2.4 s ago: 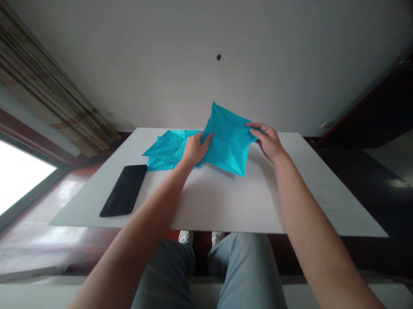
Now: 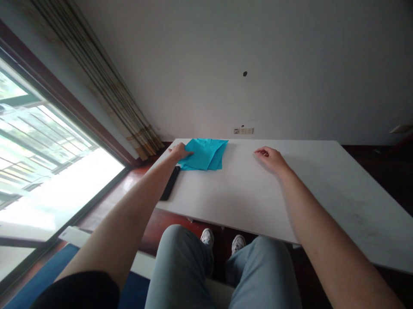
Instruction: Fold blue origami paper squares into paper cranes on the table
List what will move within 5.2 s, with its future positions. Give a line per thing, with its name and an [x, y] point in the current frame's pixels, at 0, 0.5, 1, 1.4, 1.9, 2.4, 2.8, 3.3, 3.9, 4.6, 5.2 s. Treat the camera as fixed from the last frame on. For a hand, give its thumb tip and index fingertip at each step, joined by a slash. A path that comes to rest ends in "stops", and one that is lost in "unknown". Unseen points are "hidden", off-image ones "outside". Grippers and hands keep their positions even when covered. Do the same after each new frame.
blue origami paper sheet: [203, 154] [209, 122] [244, 146] [245, 146] [246, 153] [251, 149] [251, 154] [248, 142] [247, 151] [244, 150] [243, 151]
left hand: [194, 153]/[186, 148] [201, 118]/[197, 116] [232, 143]/[230, 143] [229, 143]/[226, 147] [223, 145]/[226, 147] [226, 140]/[221, 135] [241, 148]/[239, 149] [242, 144]/[236, 143] [240, 144]/[234, 138] [237, 141]/[235, 142] [236, 143]/[233, 145]
right hand: [256, 154]/[254, 154] [256, 147]/[255, 153] [261, 143]/[256, 146] [258, 148]/[259, 146] [269, 143]/[267, 146] [266, 142]/[271, 134] [265, 139]/[269, 131] [256, 139]/[273, 119] [247, 147]/[255, 128] [248, 144]/[254, 148] [245, 146]/[253, 147]

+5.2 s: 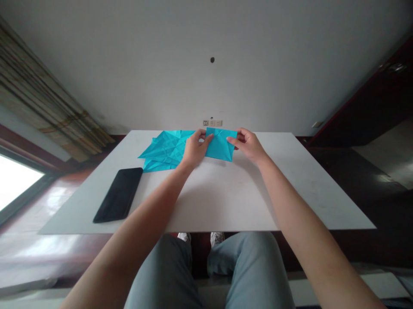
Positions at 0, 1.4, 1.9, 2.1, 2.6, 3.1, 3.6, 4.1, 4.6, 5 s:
blue origami paper sheet: [221, 144] [228, 148] [227, 148] [226, 154] [208, 118] [224, 152] [221, 150] [228, 161] [225, 165] [226, 161]
left hand: [213, 135]/[210, 138] [214, 139]/[218, 132] [216, 140]/[219, 132] [217, 141]/[217, 140] [203, 129]/[203, 129] [224, 162]/[222, 160] [220, 157]/[220, 153] [217, 161]/[228, 165] [223, 164]/[213, 156] [222, 164]/[217, 151]
right hand: [225, 139]/[231, 140] [232, 133]/[232, 139] [231, 133]/[231, 140] [230, 136]/[230, 141] [245, 121]/[235, 131] [249, 120]/[244, 130] [229, 154]/[227, 148] [229, 155]/[228, 146] [227, 166]/[228, 145] [229, 150]/[232, 139]

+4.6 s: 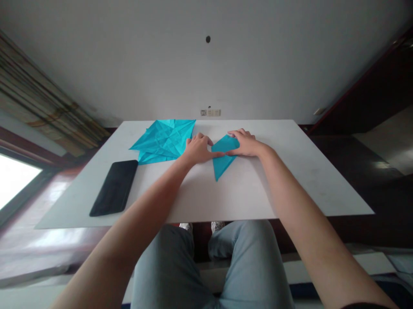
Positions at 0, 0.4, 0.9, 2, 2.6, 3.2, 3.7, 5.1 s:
blue origami paper sheet: [224, 155] [225, 151] [224, 140] [225, 146] [224, 129] [231, 128] [227, 130] [219, 125]
left hand: [221, 155]/[211, 146] [220, 154]/[215, 141] [206, 142]/[216, 140] [218, 152]/[219, 142] [214, 134]/[214, 131] [214, 126]/[218, 131] [214, 124]/[217, 132] [207, 118]/[201, 124]
right hand: [225, 156]/[226, 134] [227, 139]/[230, 127] [234, 147]/[235, 142] [227, 149]/[232, 147] [224, 139]/[226, 135] [220, 142]/[212, 133] [218, 146]/[214, 136] [228, 126]/[232, 110]

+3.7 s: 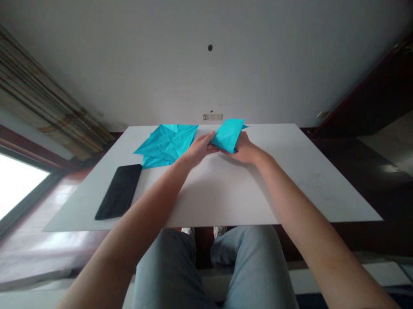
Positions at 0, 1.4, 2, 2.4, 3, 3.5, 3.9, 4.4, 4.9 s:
blue origami paper sheet: [228, 135] [221, 129] [224, 133] [224, 132] [222, 130] [224, 127] [224, 129] [223, 125] [221, 141]
left hand: [216, 128]/[219, 137] [209, 123]/[203, 129] [217, 136]/[212, 128] [218, 133]/[214, 130] [216, 132]/[215, 130] [212, 129]/[212, 128] [208, 128]/[209, 126] [210, 126]/[205, 122] [213, 125]/[208, 135]
right hand: [220, 150]/[216, 141] [229, 131]/[233, 115] [232, 127]/[235, 125] [230, 130]/[233, 123] [231, 130]/[233, 129] [234, 127]/[236, 126] [237, 125]/[238, 124] [234, 127]/[236, 126] [224, 139]/[222, 139]

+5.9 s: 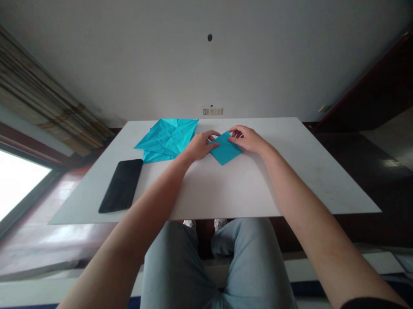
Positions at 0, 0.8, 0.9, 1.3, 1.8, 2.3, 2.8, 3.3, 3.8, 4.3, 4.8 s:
left hand: [218, 145]/[220, 137] [220, 149]/[218, 143] [219, 147]/[217, 143] [218, 145]/[219, 141] [213, 146]/[221, 144] [224, 153]/[226, 148] [225, 151]/[223, 149] [220, 148]/[219, 142] [223, 154]/[215, 147] [222, 152]/[214, 145] [224, 138]/[218, 131]
right hand: [227, 140]/[226, 133] [223, 138]/[225, 139] [223, 143]/[225, 142] [228, 146]/[227, 143] [233, 146]/[229, 145] [232, 146]/[229, 146] [233, 148]/[228, 147] [229, 156]/[221, 143] [226, 151]/[226, 145] [225, 147]/[231, 142] [224, 142]/[227, 131]

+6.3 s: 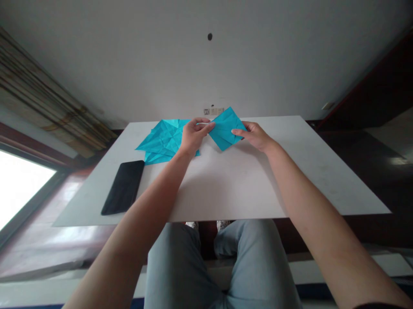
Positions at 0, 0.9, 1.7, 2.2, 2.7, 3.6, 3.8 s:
blue origami paper sheet: [226, 129] [226, 125] [225, 145] [225, 143] [226, 142] [227, 150] [227, 151]
left hand: [217, 121]/[207, 123] [222, 131]/[213, 122] [224, 157]/[224, 150] [219, 146]/[224, 139] [220, 147]/[226, 146] [225, 154]/[223, 150] [225, 154]/[224, 150]
right hand: [230, 132]/[228, 132] [225, 135]/[231, 116] [228, 159]/[225, 149] [228, 147]/[228, 146] [226, 146]/[226, 139] [229, 147]/[236, 149] [231, 153]/[232, 147]

